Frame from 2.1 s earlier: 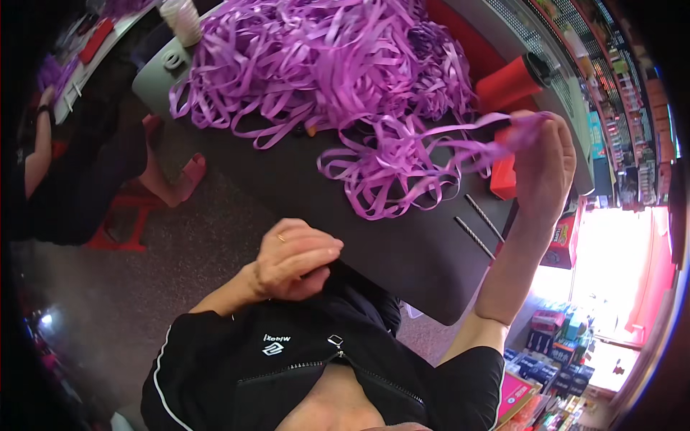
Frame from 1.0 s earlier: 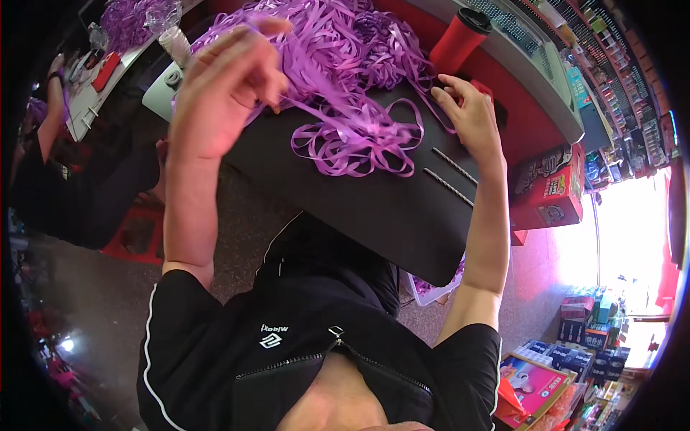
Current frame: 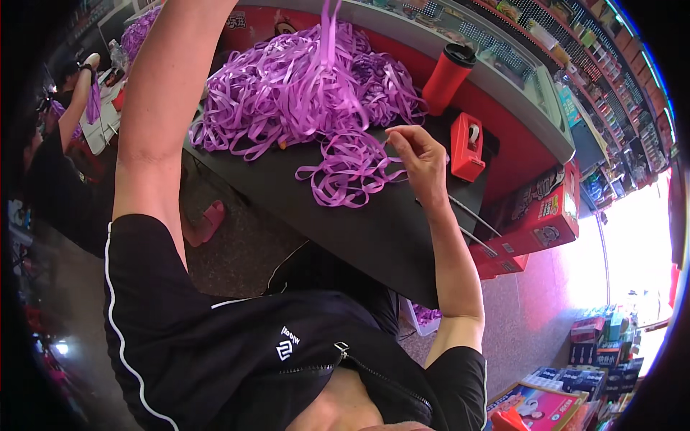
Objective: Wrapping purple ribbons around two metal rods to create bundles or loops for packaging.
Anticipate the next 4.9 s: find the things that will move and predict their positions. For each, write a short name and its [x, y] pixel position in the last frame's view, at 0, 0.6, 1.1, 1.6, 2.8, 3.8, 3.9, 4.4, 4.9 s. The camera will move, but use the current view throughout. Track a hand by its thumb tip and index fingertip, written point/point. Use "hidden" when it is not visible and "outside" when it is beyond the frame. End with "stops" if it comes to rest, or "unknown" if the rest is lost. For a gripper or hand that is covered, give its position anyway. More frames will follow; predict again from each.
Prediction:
purple ribbon strand: [329, 38] [389, 70] [387, 19] [479, 258] [483, 233] [478, 234] [478, 233] [467, 232] [449, 239]
right hand: [391, 140]/[389, 135] [388, 127]/[375, 133] [442, 138]/[439, 124] [561, 246]/[557, 232] [485, 237]/[480, 233] [477, 229]/[476, 224] [477, 229]/[476, 224] [456, 236]/[457, 232] [426, 266]/[424, 265]

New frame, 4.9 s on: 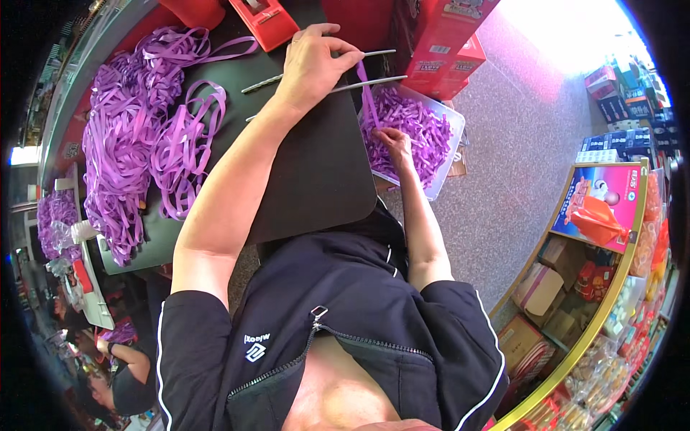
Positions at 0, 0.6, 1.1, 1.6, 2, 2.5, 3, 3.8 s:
purple ribbon strand: [367, 95] [363, 103] [368, 104] [364, 104] [373, 122] [406, 156] [413, 76] [361, 42]
right hand: [380, 133]/[380, 132] [391, 132]/[380, 129] [374, 141]/[375, 140] [370, 146]/[371, 141] [386, 187]/[388, 181] [437, 272]/[438, 260] [630, 144]/[561, 60] outside

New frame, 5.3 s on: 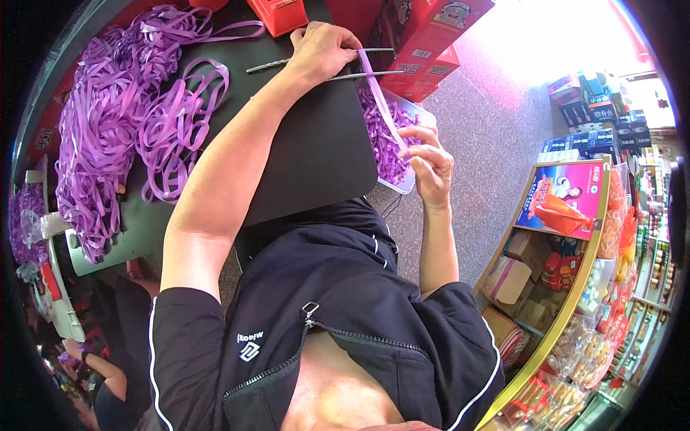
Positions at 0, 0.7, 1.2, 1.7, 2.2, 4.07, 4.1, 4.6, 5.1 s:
purple ribbon strand: [381, 102] [365, 67] [367, 66] [358, 86] [358, 84] [366, 82] [366, 82] [370, 86] [365, 102]
right hand: [409, 163]/[401, 156] [396, 98]/[391, 91] [360, 88]/[360, 85] [366, 125]/[364, 120] [372, 122]/[371, 116] [390, 118]/[388, 114] [391, 117]/[390, 113] [401, 124]/[401, 104] [383, 155]/[387, 132]

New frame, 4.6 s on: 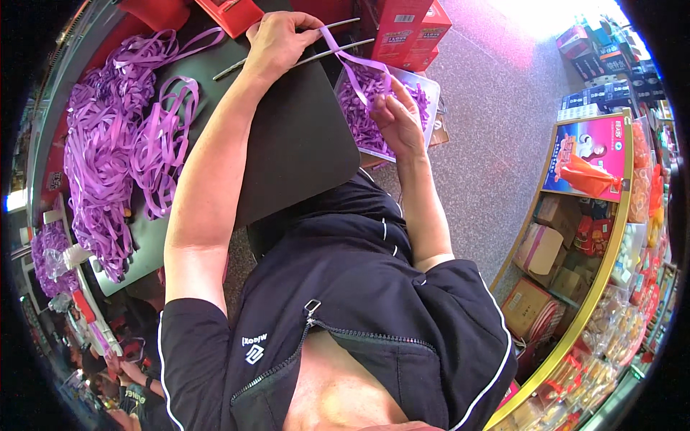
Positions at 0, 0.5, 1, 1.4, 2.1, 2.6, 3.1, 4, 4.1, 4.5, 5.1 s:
purple ribbon strand: [347, 62] [345, 80] [352, 84] [347, 63] [337, 48] [328, 23] [342, 42] [330, 40] stops
left hand: [316, 33]/[315, 26] [315, 32]/[314, 25] [315, 33]/[314, 26] [319, 33]/[321, 28] [320, 32]/[324, 30] [322, 34]/[320, 29] [319, 32]/[322, 25] [318, 50]/[321, 45] [327, 53]/[332, 51] [281, 11]/[320, 23] [275, 25]/[326, 24]
right hand: [389, 96]/[387, 75] [377, 132]/[378, 107] [385, 138]/[385, 128] [384, 111]/[381, 91] [386, 60]/[370, 32] outside [342, 27]/[335, 20] [364, 30]/[352, 34] [362, 22]/[351, 30] [368, 29]/[356, 37] outside

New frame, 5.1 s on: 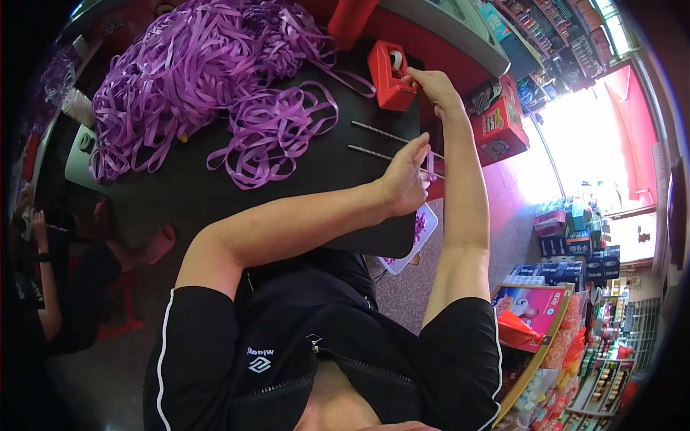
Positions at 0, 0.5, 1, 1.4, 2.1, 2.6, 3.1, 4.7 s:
piece of clear tape: hidden [411, 78] [407, 89] [407, 88] [407, 88] [400, 85] hidden [439, 156]
left hand: [423, 134]/[429, 148] [423, 135]/[428, 148] [427, 134]/[439, 139] [426, 137]/[443, 141] [424, 137]/[442, 139] [419, 135]/[439, 138] [418, 133]/[439, 151] [426, 151]/[427, 146]
right hand: [409, 70]/[405, 77] [419, 75]/[419, 83] [416, 90]/[415, 98] [413, 91]/[409, 101] [409, 93]/[404, 101] [404, 89]/[399, 97] [408, 105]/[407, 108] [447, 158]/[441, 157]

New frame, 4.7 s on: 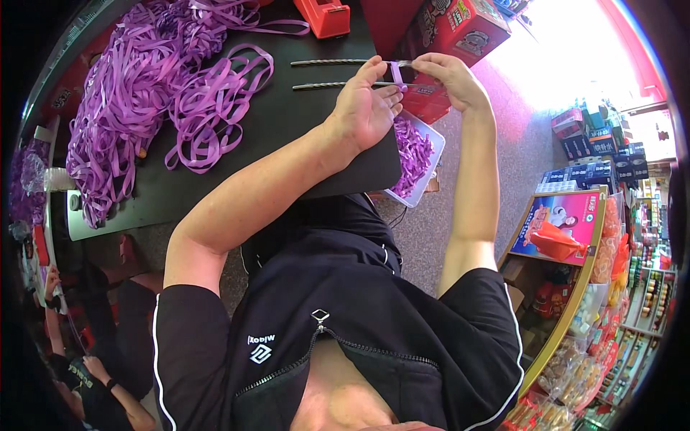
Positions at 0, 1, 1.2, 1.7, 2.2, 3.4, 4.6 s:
left hand: [383, 62]/[386, 58] [378, 63]/[387, 56] [377, 63]/[384, 56] [372, 64]/[382, 60] [372, 64]/[382, 59] [372, 64]/[385, 60] [365, 57]/[387, 60]
right hand: [417, 64]/[411, 65] [406, 72]/[409, 76] [433, 70]/[424, 76] [397, 87]/[381, 76] [402, 79]/[391, 79] [413, 65]/[414, 78] [419, 78]/[413, 81]

